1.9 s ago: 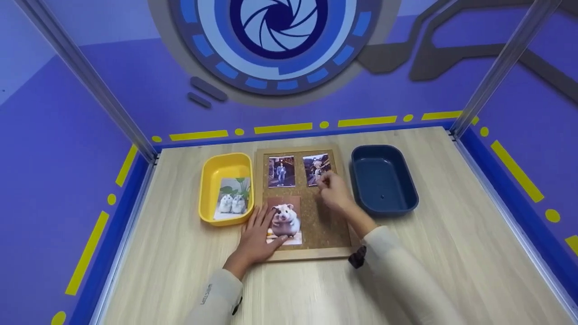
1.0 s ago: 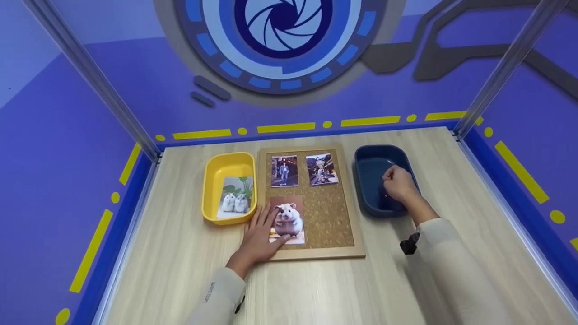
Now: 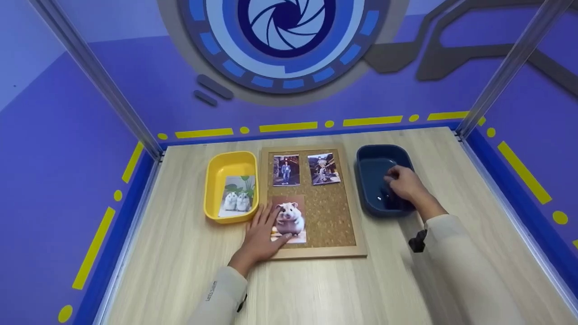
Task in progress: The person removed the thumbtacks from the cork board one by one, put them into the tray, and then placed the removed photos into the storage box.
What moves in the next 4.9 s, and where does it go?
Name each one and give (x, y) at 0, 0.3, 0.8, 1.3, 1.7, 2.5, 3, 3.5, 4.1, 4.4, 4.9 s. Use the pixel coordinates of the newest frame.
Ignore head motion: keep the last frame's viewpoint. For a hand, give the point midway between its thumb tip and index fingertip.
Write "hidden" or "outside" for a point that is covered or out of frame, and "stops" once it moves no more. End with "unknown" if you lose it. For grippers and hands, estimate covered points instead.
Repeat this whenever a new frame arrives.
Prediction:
right hand: (389, 179) (384, 177) (366, 181) (344, 195) (332, 207) (312, 219) (307, 216) (306, 213) stops

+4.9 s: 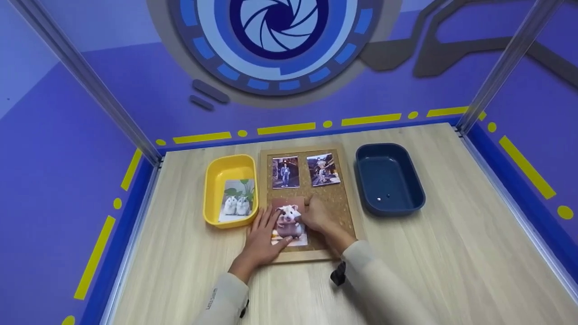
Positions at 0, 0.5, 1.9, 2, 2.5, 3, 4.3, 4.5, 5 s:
single hamster photo: (289, 222) (290, 222) (293, 208) (294, 210) (293, 216) (295, 212) (252, 192) (246, 193) (239, 196)
right hand: (303, 216) (304, 220) (310, 211) (310, 208) (312, 204) (312, 196) (274, 179) (269, 179) (251, 185)

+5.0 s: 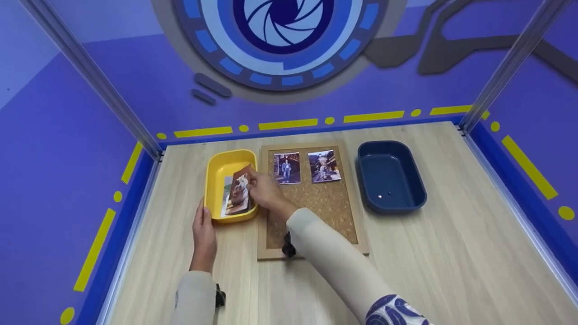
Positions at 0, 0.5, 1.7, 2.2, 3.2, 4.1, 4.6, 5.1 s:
left hand: (207, 205) (207, 205) (206, 209) (203, 207) (295, 195) (315, 178) stops
right hand: (252, 180) (243, 192) (327, 192) (333, 198) (330, 192) (329, 182) (328, 170) (324, 162)

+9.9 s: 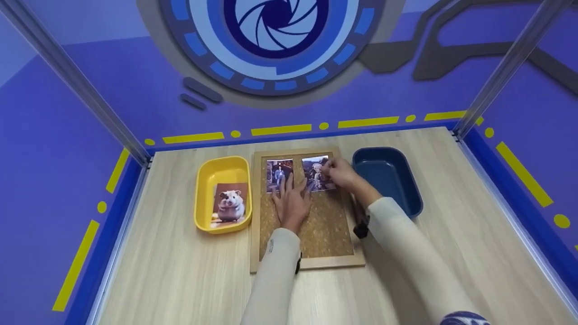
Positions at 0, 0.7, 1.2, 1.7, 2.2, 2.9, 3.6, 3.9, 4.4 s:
small metal thumbtack: (322, 169) (369, 176) (377, 196) (376, 197) (376, 200) stops
right hand: (327, 175) (373, 180) (381, 198) (381, 197) (378, 190) (328, 183) stops

